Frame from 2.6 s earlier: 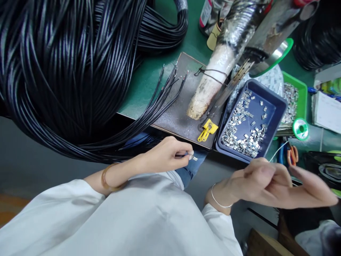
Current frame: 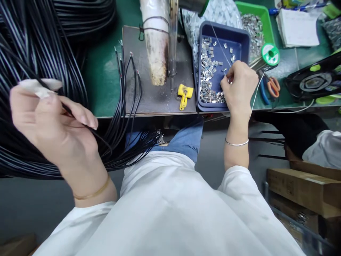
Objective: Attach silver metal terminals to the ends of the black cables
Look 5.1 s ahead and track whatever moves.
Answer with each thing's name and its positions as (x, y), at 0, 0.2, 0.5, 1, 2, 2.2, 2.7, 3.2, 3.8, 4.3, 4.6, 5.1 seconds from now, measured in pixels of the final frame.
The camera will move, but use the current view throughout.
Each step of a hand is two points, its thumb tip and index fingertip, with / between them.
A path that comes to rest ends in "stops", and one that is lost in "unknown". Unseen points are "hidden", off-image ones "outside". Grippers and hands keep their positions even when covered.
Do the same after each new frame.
black cable: hidden hidden (163, 118) (162, 111) (162, 114) (161, 112) (160, 113) (154, 107) (157, 102) stops
silver metal terminal: hidden hidden (215, 90) (178, 103) (177, 109) (180, 102) (181, 106) (174, 100) (173, 94) (172, 93) (172, 92) (175, 94)
silver solder wire: (255, 98) (253, 102) (255, 77) (239, 110) (235, 110) (232, 107) (233, 106) (234, 106) (233, 105) (232, 101) stops
right hand: (224, 75)/(230, 80) (220, 72)/(223, 78) (215, 83)/(218, 86) (183, 104)/(182, 105) (187, 103)/(186, 103) (197, 102)/(192, 101) (186, 109)/(188, 109) (182, 107)/(182, 105) (179, 105)/(178, 105) (177, 103)/(176, 103) (177, 102)/(176, 101) (177, 102)/(174, 98)

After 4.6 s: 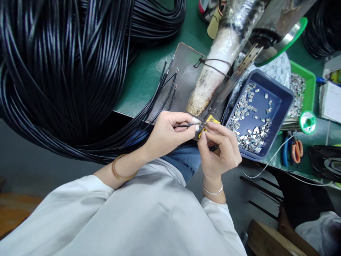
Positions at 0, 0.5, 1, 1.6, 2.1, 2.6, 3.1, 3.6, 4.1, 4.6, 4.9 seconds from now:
black cable: (183, 126) (185, 127) (184, 132) (180, 135) (180, 131) (183, 127) (182, 127) (182, 129) (187, 154) (175, 150) (175, 150)
black cable: (171, 104) (171, 104) (171, 104) (171, 104) (171, 104) (171, 104) (171, 104) (171, 104) (171, 104) (170, 111) (166, 125)
silver metal terminal: (203, 124) (205, 127) (204, 131) (199, 135) (201, 131) (203, 125) (202, 126) (203, 127) (200, 152) hidden hidden
silver solder wire: (265, 168) (266, 167) (265, 168) (261, 172) (261, 169) (264, 167) (265, 166) (265, 166) (282, 148) (263, 93) (260, 97)
left hand: (200, 129)/(201, 129) (201, 131)/(201, 132) (198, 136)/(199, 137) (195, 141)/(197, 145) (195, 132)/(196, 134) (200, 128)/(197, 132) (198, 127)/(197, 131) (197, 127)/(197, 132) (191, 158)/(197, 153) (171, 115)/(172, 106) (180, 128)/(180, 125)
right hand: (203, 134)/(203, 135) (202, 134)/(203, 132) (207, 134)/(208, 134) (198, 141)/(198, 140) (215, 140)/(223, 138) (203, 132)/(205, 134) (202, 133)/(204, 133) (202, 134)/(203, 135) (265, 153)/(293, 150) (256, 117)/(260, 119) (252, 121)/(255, 122)

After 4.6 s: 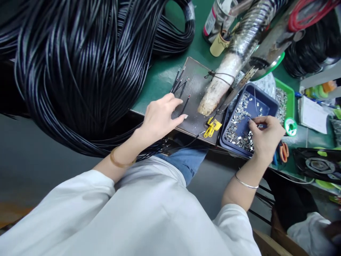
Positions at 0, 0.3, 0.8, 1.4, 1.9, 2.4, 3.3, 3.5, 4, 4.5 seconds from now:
black cable: (182, 112) (183, 122) (194, 131) (203, 136) (199, 139) (197, 140) (195, 137) (195, 138) (192, 132) (193, 127)
silver metal terminal: hidden hidden (211, 131) (208, 135) (211, 139) (210, 139) (209, 136) (208, 136) (211, 133) (208, 128)
silver solder wire: (256, 102) (253, 105) (262, 166) (264, 164) (264, 163) (262, 162) (262, 161) (262, 162) (263, 158) (261, 159)
left hand: (183, 115)/(183, 108) (196, 123)/(193, 123) (209, 135)/(205, 137) (204, 137)/(202, 139) (211, 142)/(206, 145) (212, 140)/(204, 147) (214, 142)/(203, 146) (214, 145)/(205, 148) (208, 133)/(207, 134) (207, 130)/(206, 133)
right hand: (250, 121)/(254, 123) (247, 124)/(250, 125) (214, 135)/(214, 135) (212, 139)/(210, 137) (212, 140)/(212, 140) (211, 140)/(211, 141) (210, 140)/(211, 137) (209, 141)/(209, 140) (216, 142)/(220, 139) (209, 136)/(211, 136)

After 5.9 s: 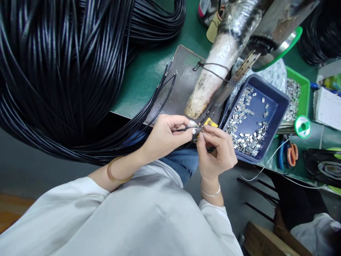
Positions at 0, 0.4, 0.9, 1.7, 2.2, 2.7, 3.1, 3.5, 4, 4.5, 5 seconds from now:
black cable: (182, 129) (182, 129) (182, 130) (181, 131) (181, 131) (181, 132) (181, 136) (180, 136) (181, 140) (181, 134) (181, 131)
silver metal terminal: (199, 128) (199, 128) (200, 129) (198, 130) (201, 129) (199, 130) (201, 136) (197, 140) (201, 140) (200, 133) (201, 130)
silver solder wire: (262, 169) (263, 171) (265, 170) (264, 171) (262, 171) (264, 170) (263, 175) (260, 175) (258, 175) (261, 172) (260, 170)
left hand: (196, 133)/(196, 134) (197, 134)/(196, 135) (198, 135)/(196, 136) (196, 134)/(195, 137) (196, 133)/(199, 135) (196, 134)/(196, 137) (195, 140)/(195, 140) (196, 141)/(195, 146) (191, 142)/(197, 141) (195, 135)/(193, 137) (200, 131)/(199, 133)
right hand: (201, 136)/(201, 135) (200, 137)/(202, 139) (201, 138)/(203, 140) (199, 138)/(201, 139) (200, 135)/(201, 134) (199, 138)/(202, 140) (206, 137)/(208, 138) (198, 145)/(200, 142) (215, 142)/(216, 140) (200, 138)/(201, 139) (200, 136)/(202, 138)

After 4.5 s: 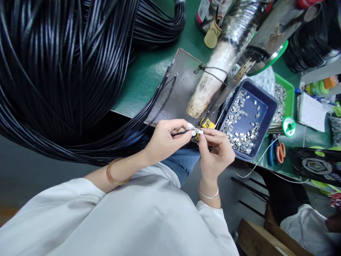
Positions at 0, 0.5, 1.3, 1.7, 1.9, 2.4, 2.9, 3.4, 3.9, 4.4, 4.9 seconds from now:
black cable: (181, 133) (181, 131) (179, 133) (177, 150) (177, 148) (177, 148) hidden hidden hidden hidden hidden
black cable: (169, 95) (169, 95) (169, 95) (169, 95) (161, 108) (170, 132) (183, 136) (181, 133) (182, 142) stops
silver metal terminal: hidden hidden hidden hidden hidden hidden (220, 135) (208, 136) (201, 140) (201, 142) (199, 138)
silver solder wire: (256, 166) (256, 164) (257, 163) (248, 122) (245, 109) (270, 148) (267, 167) (261, 176) stops
left hand: (196, 134)/(194, 136) (200, 130)/(199, 132) (197, 132)/(197, 135) (183, 155)/(184, 153) (164, 116)/(166, 109) (163, 152)/(164, 139) (199, 141)/(197, 146) (198, 141)/(193, 140) (201, 146)/(197, 148) (199, 144)/(194, 150) (198, 147)/(193, 148)

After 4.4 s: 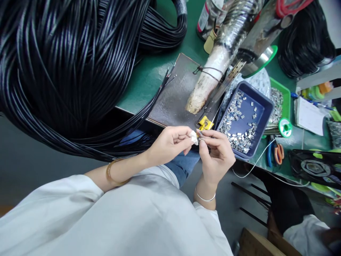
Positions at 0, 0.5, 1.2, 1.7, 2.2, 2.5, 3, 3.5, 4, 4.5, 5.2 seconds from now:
black cable: (182, 138) (180, 136) (179, 132) (178, 130) (180, 136) (180, 136) (183, 135) (181, 140) (178, 128) (180, 125) (182, 124)
silver metal terminal: (199, 137) (197, 132) (203, 133) (200, 132) (197, 134) (197, 133) (196, 133) (197, 136) (195, 131) (196, 127) (197, 124)
silver solder wire: (254, 167) (253, 165) (254, 164) (253, 164) (252, 164) (252, 164) (252, 164) (251, 164) (251, 161) (251, 159) (251, 157)
left hand: (197, 138)/(191, 145) (196, 141)/(191, 143) (191, 135)/(189, 136) (194, 136)/(189, 134) (198, 139)/(194, 140) (198, 139)/(194, 141) (193, 138)/(192, 141) (194, 138)/(192, 142) (192, 134)/(190, 136) (194, 129)/(191, 134) (195, 128)/(195, 129)
right hand: (201, 140)/(200, 140) (200, 140)/(197, 135) (208, 144)/(209, 140) (205, 139)/(206, 139) (198, 137)/(197, 134) (198, 137)/(198, 134) (199, 140)/(195, 135) (199, 138)/(198, 138) (201, 140)/(202, 139) (196, 136)/(198, 137) (197, 132)/(198, 131)

